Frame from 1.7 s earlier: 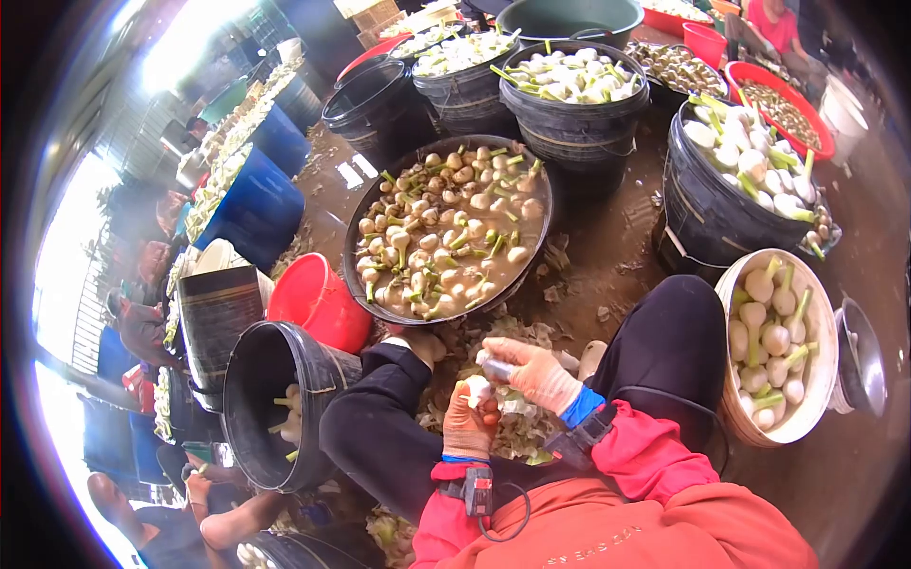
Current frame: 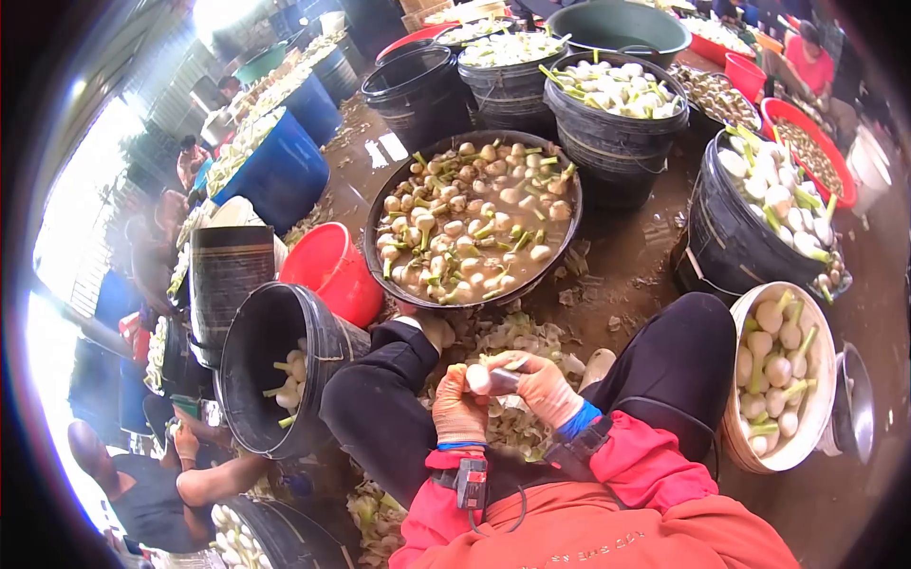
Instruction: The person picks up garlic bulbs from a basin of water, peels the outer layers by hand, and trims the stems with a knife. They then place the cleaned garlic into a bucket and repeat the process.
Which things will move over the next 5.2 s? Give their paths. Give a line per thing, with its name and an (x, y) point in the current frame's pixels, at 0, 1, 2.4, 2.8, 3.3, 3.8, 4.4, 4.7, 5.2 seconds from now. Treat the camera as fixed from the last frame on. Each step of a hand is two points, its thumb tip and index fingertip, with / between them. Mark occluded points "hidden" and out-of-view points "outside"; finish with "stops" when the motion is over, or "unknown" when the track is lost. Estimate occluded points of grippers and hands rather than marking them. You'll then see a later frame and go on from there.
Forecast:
small knife: (504, 378) hidden (531, 360) (520, 361) (521, 361) (503, 382) (504, 380) (510, 375) (541, 336)
garlic bulb: hidden (481, 369) (502, 373) (489, 368) (491, 370) (479, 378) (486, 392) (487, 389) (467, 379)
left hand: (450, 370)/(458, 369) (488, 367)/(495, 368) (522, 390)/(493, 359) (468, 370)/(479, 355) (458, 368)/(483, 358) (461, 366)/(468, 359) (477, 373)/(468, 360) (474, 374)/(469, 362) (429, 367)/(456, 360)
right hand: (496, 381)/(489, 365) (454, 323)/(442, 322) (529, 363)/(521, 334) (514, 367)/(506, 335) (514, 355)/(510, 341) (496, 382)/(491, 370) (505, 377)/(498, 357) (500, 374)/(494, 355) (535, 335)/(532, 321)

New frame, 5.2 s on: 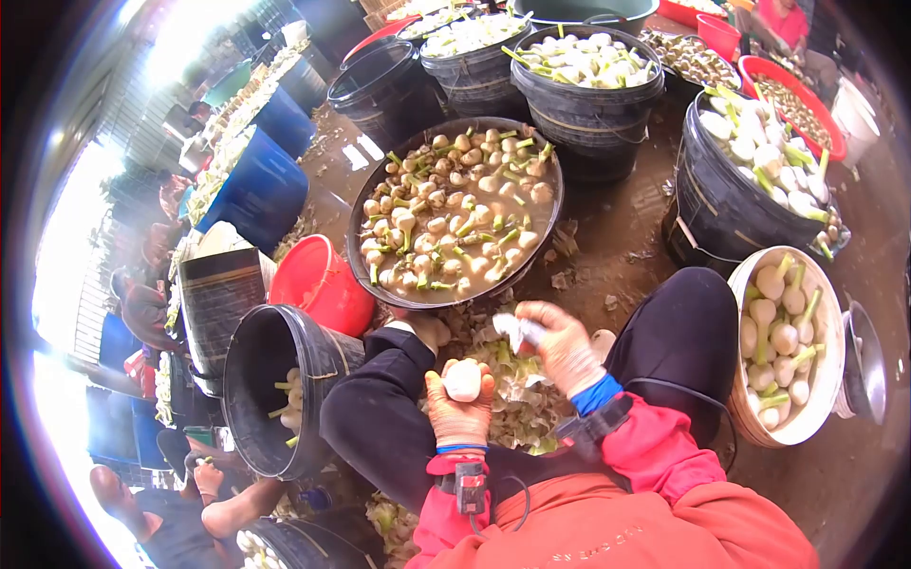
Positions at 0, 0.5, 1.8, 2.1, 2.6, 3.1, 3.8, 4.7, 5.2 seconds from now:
small knife: (531, 330) (479, 312) (521, 362) (515, 363) (507, 357) (502, 362) (511, 355) (535, 322) (501, 361)
garlic bulb: (463, 380) (281, 406) hidden hidden hidden hidden hidden hidden hidden
garlic bulb: hidden hidden (502, 376) (495, 379) (494, 371) (483, 372) stops
left hand: (420, 373)/(447, 363) (435, 368)/(459, 367) (513, 388)/(492, 359) (498, 386)/(487, 357) (480, 372)/(496, 354) (462, 368)/(479, 354) (488, 377)/(489, 358) (458, 370)/(467, 362) (460, 370)/(476, 365)
right hand: (524, 329)/(519, 315) (480, 317)/(469, 301) (509, 362)/(502, 337) (504, 362)/(493, 335) (497, 355)/(492, 343) (495, 355)/(490, 348) (507, 351)/(502, 336) (528, 317)/(524, 298) (505, 363)/(489, 337)

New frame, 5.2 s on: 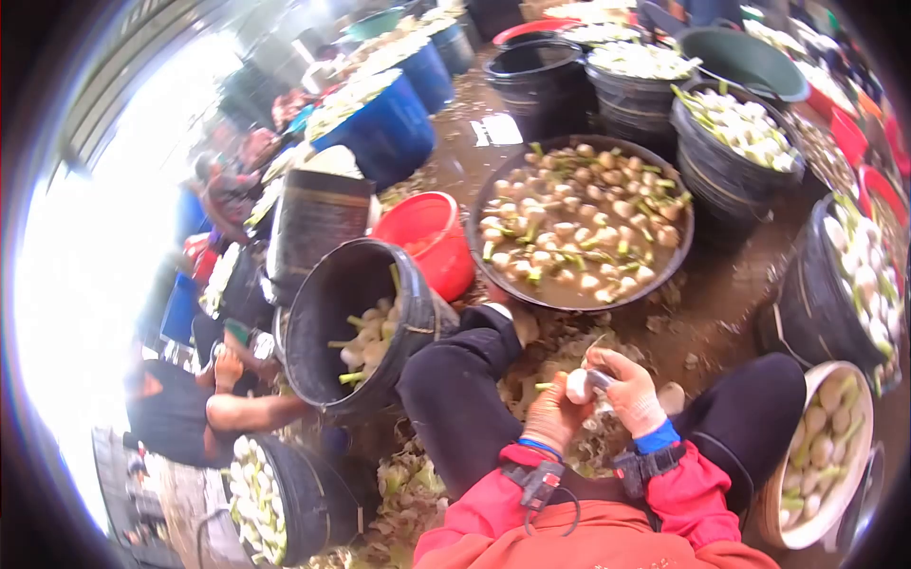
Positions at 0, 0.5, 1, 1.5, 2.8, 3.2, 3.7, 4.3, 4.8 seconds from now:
small knife: (599, 378) (587, 412) (599, 362) hidden (605, 380) (604, 369) (603, 369) (606, 372) (611, 372)
garlic bulb: (578, 385) (531, 350) (421, 218) hidden hidden hidden hidden hidden hidden
left hand: (554, 373)/(570, 374) (505, 344)/(529, 342) (485, 271)/(509, 267) (608, 365)/(614, 375) (572, 366)/(580, 354) (601, 386)/(575, 346) (592, 381)/(559, 347) (575, 380)/(581, 358) (568, 376)/(581, 356)
right hand: (603, 381)/(597, 352) (587, 413)/(578, 405) (598, 359)/(600, 348) (588, 298)/(589, 291) (598, 373)/(596, 351) (600, 369)/(599, 350) (599, 369)/(597, 351) (598, 369)/(601, 348) (605, 373)/(601, 347)

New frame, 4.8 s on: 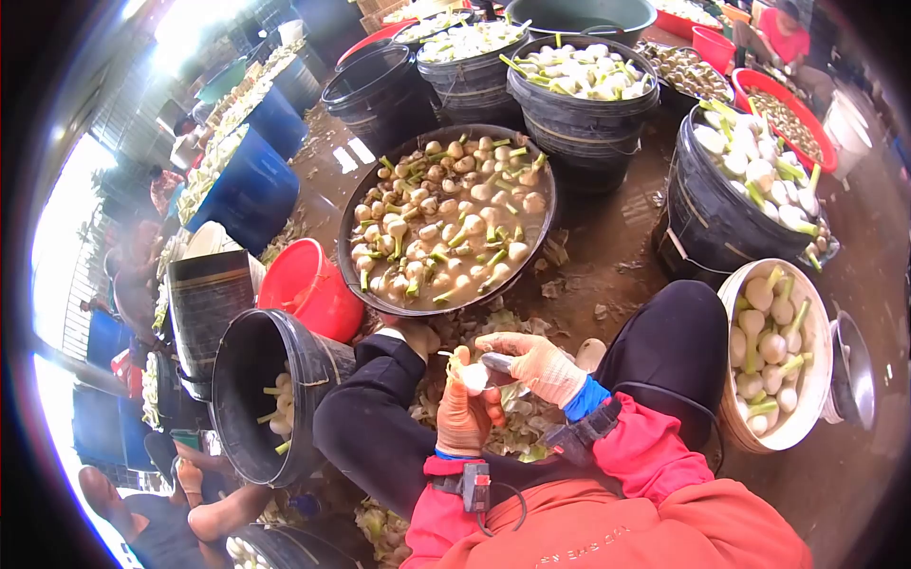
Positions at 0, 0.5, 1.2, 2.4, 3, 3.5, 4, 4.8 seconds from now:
small knife: (498, 363) (491, 372) (496, 377) (467, 319) (508, 344) (504, 353) (500, 356) (494, 362)
garlic bulb: (473, 377) (470, 377) (440, 357) hidden hidden hidden hidden hidden
garlic bulb: hidden hidden hidden (457, 331) (479, 372) (491, 369) (480, 377) (463, 389)
left hand: (453, 383)/(466, 356) (477, 377)/(468, 368) (410, 360)/(420, 347) (470, 346)/(438, 337) (473, 376)/(483, 365) (501, 378)/(487, 353) unknown
right hand: (492, 366)/(480, 341) (492, 370)/(482, 345) (515, 389)/(496, 377) (458, 316)/(455, 311) (516, 365)/(495, 341) (507, 352)/(501, 338) unknown

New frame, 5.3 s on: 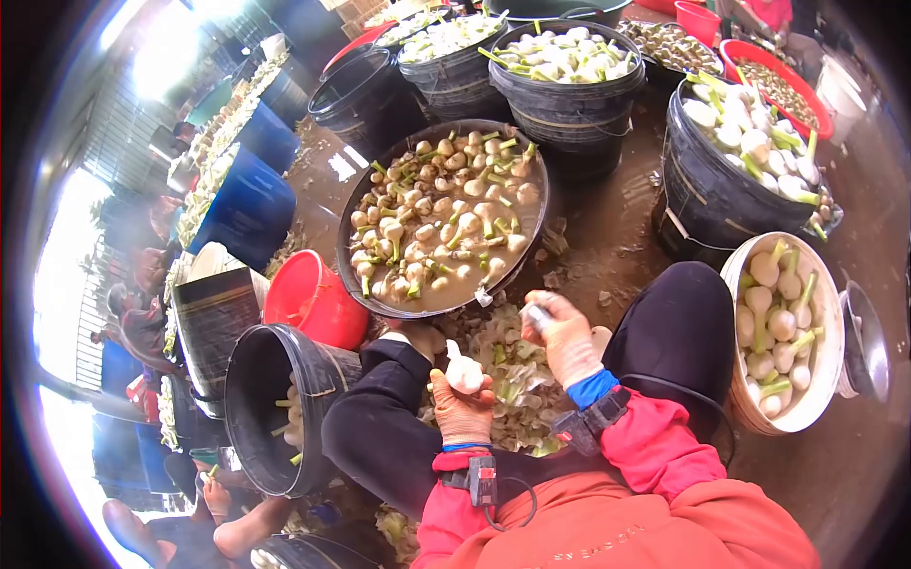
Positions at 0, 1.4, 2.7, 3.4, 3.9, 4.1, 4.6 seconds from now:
small knife: (539, 317) (498, 353) (487, 370) (513, 349) (503, 354) (502, 355) (501, 343)
left hand: (432, 371)/(463, 364) (326, 264)/(305, 268) (419, 242)/(410, 241) (507, 370)/(479, 345) (479, 373)/(469, 347) (469, 372)/(469, 347) (493, 361)/(479, 346)
right hand: (527, 313)/(525, 299) (490, 353)/(488, 347) (479, 365)/(482, 360) (510, 348)/(498, 328) (493, 357)/(483, 333) (490, 351)/(481, 332) (490, 340)/(491, 328)

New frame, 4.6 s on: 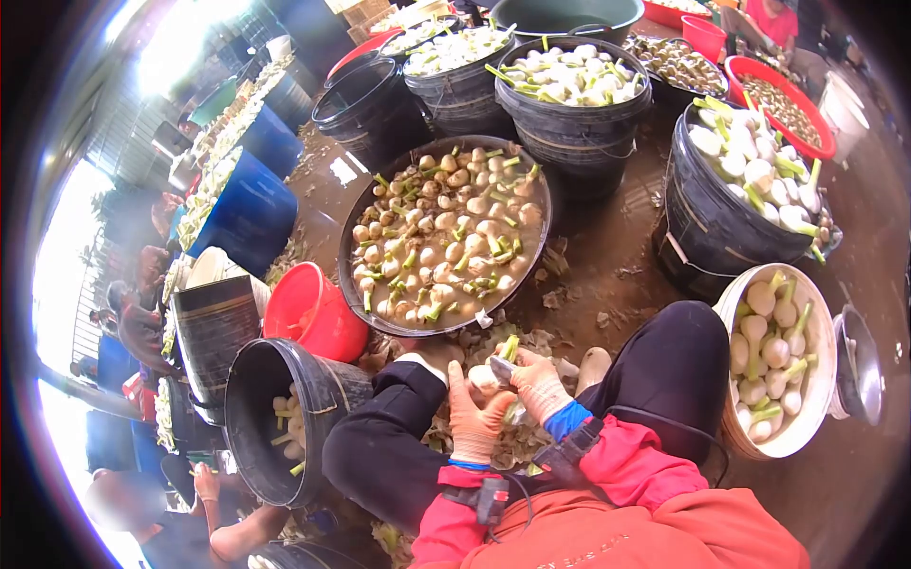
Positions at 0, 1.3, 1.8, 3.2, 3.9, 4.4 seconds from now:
small knife: (501, 368) (499, 380) (523, 348) (497, 356) (501, 372) (494, 384)
garlic bulb: (485, 380) (482, 399) (441, 393) hidden hidden hidden
garlic bulb: hidden hidden hidden (458, 289) (468, 381) (468, 394)
left hand: (493, 387)/(479, 371) (479, 393)/(477, 374) (417, 393)/(440, 383) (438, 289)/(454, 280) (449, 379)/(453, 360) (457, 389)/(464, 371)
right hand: (490, 366)/(491, 353) (489, 378)/(485, 357) (520, 349)/(517, 333) (493, 353)/(496, 342) (492, 371)/(484, 352) (483, 386)/(479, 362)

